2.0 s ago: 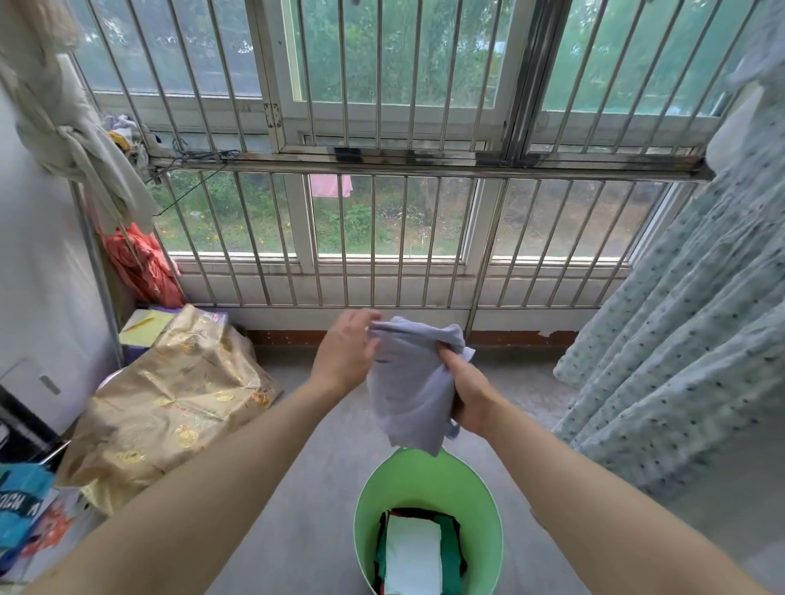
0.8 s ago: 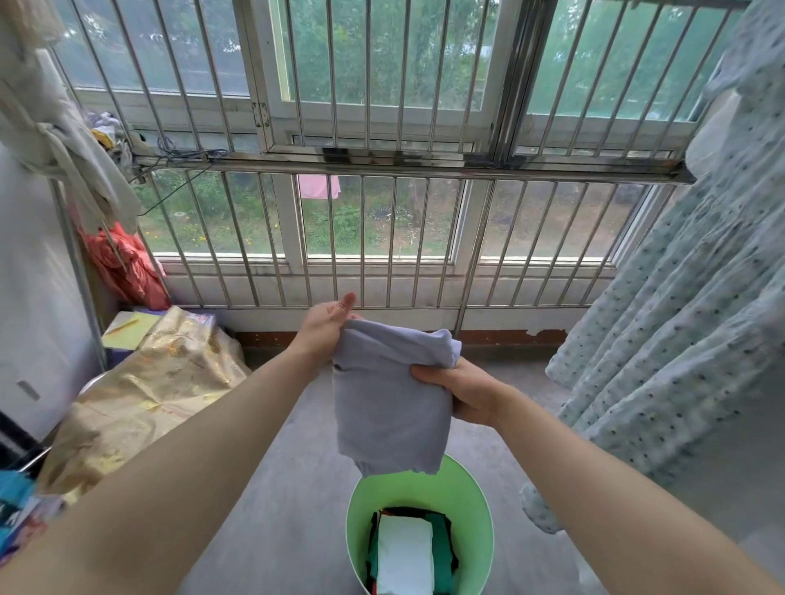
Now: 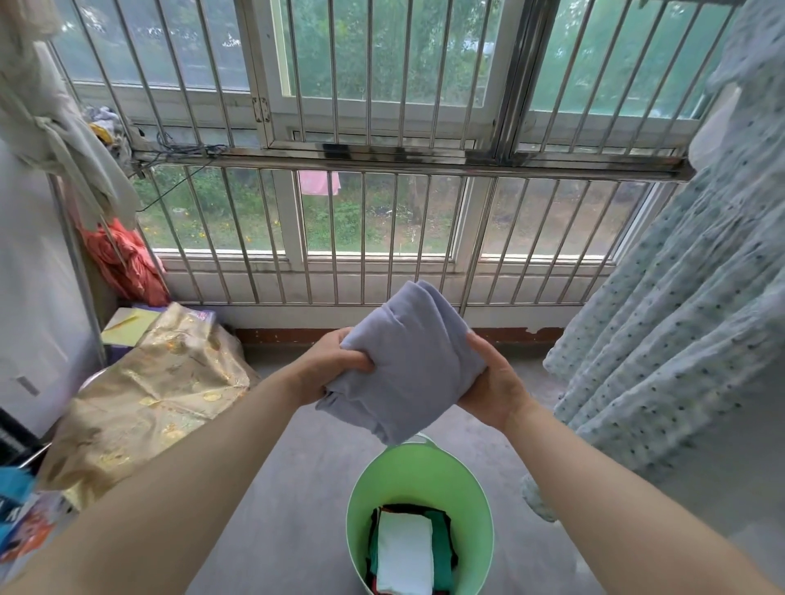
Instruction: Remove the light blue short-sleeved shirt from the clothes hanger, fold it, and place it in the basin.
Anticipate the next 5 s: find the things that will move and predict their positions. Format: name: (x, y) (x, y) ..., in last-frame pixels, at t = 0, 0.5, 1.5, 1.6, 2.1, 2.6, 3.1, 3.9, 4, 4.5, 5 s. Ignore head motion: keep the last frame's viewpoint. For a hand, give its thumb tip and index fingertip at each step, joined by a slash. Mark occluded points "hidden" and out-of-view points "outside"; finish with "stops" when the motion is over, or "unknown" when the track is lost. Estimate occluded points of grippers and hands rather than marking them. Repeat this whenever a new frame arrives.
light blue short-sleeved shirt: (406, 362) (391, 408) (398, 399) (399, 401) (407, 431) (406, 490) (420, 541) (403, 543) (403, 544) (404, 554) (415, 552)
left hand: (373, 371)/(379, 353) (363, 394)/(374, 382) (328, 355)/(338, 364) (343, 350)/(353, 362) (369, 384)/(396, 410) (379, 486)/(392, 472) (409, 531)/(406, 536) (384, 551)/(373, 525) (399, 556)/(402, 524) (408, 589)/(408, 540) (422, 522)/(428, 517)
right hand: (454, 334)/(431, 331) (407, 353)/(407, 356) (437, 367)/(432, 370) (432, 368)/(429, 373) (446, 402)/(426, 406) (423, 502)/(429, 483) (444, 534)/(436, 521) (419, 558)/(415, 521) (422, 556)/(412, 520) (426, 563)/(418, 529) (444, 526)/(437, 522)

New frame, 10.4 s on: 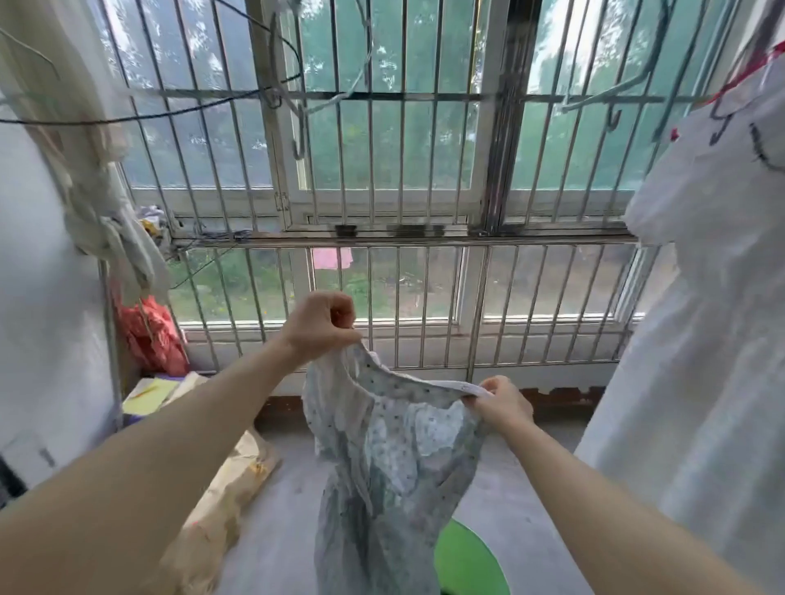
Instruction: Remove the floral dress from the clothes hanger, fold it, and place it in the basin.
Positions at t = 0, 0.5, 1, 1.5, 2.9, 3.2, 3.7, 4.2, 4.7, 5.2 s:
floral dress: (386, 478) (348, 469) (360, 493) (365, 487) (361, 471) (381, 474) (397, 475) (379, 459) (355, 449) (357, 452)
left hand: (354, 338)/(347, 331) (361, 325)/(365, 312) (292, 354)/(307, 358) (243, 350)/(261, 349) (289, 398)/(275, 385) (302, 339)/(296, 349) (282, 382)/(282, 372) (304, 328)/(301, 333) (372, 294)/(357, 299) (365, 329)/(351, 292)
right hand: (465, 392)/(478, 392) (372, 419)/(373, 407) (440, 410)/(438, 412) (433, 346)/(408, 348) (437, 325)/(435, 328) (437, 338)/(440, 333) (449, 326)/(451, 339) (435, 322)/(439, 336) (364, 324)/(366, 329) (368, 329)/(354, 311)

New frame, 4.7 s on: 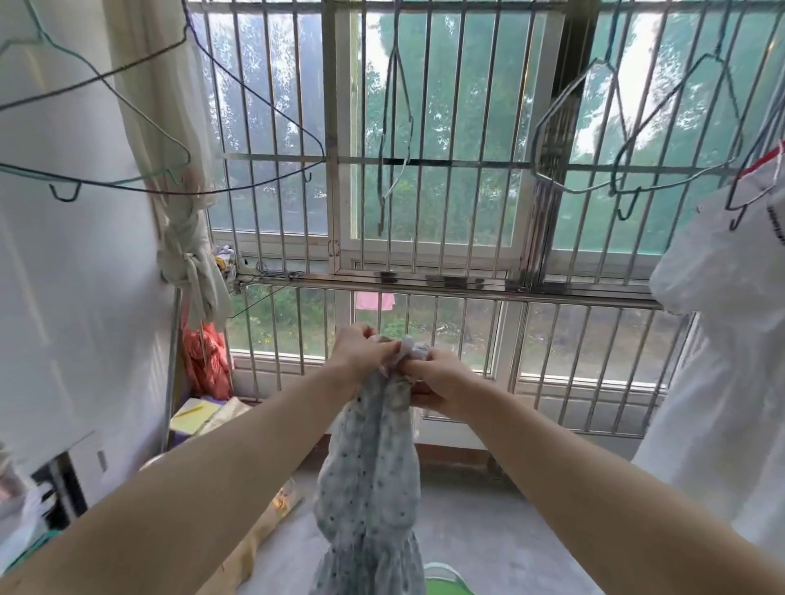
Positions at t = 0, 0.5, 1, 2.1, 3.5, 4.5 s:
floral dress: (372, 478) (373, 481) (392, 477) (430, 460) (393, 486) (423, 456)
left hand: (401, 339)/(387, 342) (392, 369)/(383, 336) (397, 364)/(393, 342) (427, 423)/(431, 416) (390, 406)/(396, 406) (397, 385)/(399, 354)
right hand: (391, 365)/(393, 369) (394, 370)/(384, 353) (384, 373)/(392, 368) (447, 339)/(441, 350) (437, 388)/(423, 398) (415, 378)/(459, 314)

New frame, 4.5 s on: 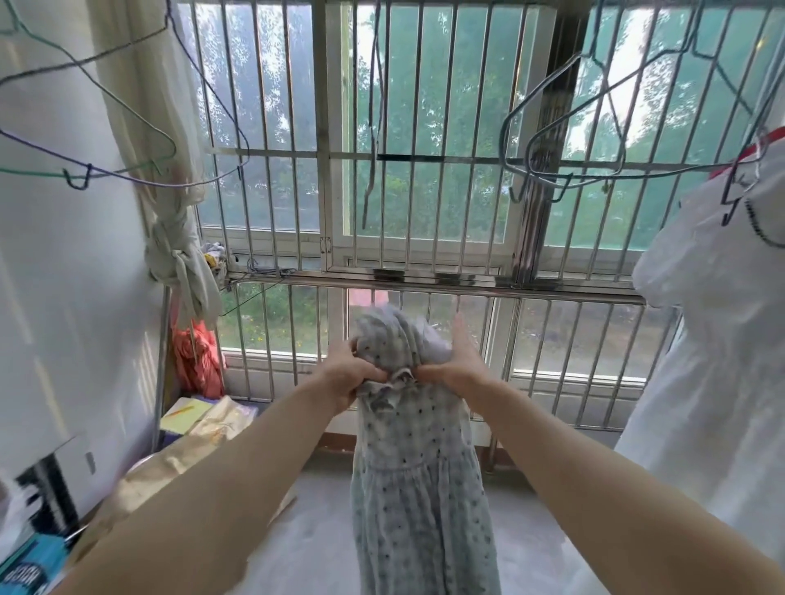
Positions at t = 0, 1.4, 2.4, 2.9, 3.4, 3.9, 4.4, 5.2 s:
floral dress: (415, 454) (444, 501) (412, 509) (400, 484) (397, 487) (428, 501) (412, 519) (422, 519)
left hand: (388, 383)/(390, 352) (410, 415)/(418, 397) (404, 437)/(407, 425) (388, 385)/(394, 384) (332, 359)/(375, 388) (406, 442)/(404, 432) (404, 436)/(366, 404) (387, 449)/(406, 435)
right hand: (407, 376)/(451, 311) (453, 396)/(441, 387) (450, 432)/(444, 431) (438, 431)/(418, 412) (425, 414)/(414, 425) (441, 403)/(427, 434) (443, 436)/(430, 458) (442, 427)/(428, 452)

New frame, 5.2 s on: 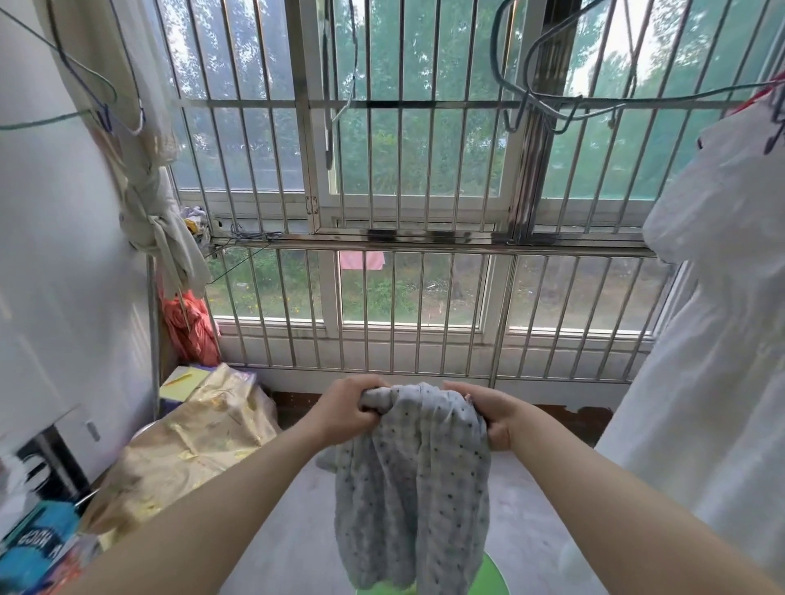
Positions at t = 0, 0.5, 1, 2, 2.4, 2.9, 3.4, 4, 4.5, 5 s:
floral dress: (411, 481) (385, 479) (397, 460) (422, 458) (428, 474) (395, 484) (410, 493) (398, 568) outside (434, 574)
left hand: (374, 413)/(393, 399) (348, 407)/(366, 395) (353, 378)/(365, 372) (392, 386)/(395, 380) (400, 395)/(403, 409) (366, 391)/(364, 409) (386, 460)/(362, 381) (373, 510)/(386, 492) (396, 557)/(396, 553) (413, 563)/(422, 538)
right hand: (431, 389)/(416, 414) (429, 442)/(428, 379) (430, 378)/(423, 371) (454, 354)/(438, 379) (475, 361)/(440, 381) (431, 443)/(459, 376) (452, 450)/(445, 417) (428, 560)/(421, 505) (420, 573)/(418, 588) (456, 568)/(456, 550)

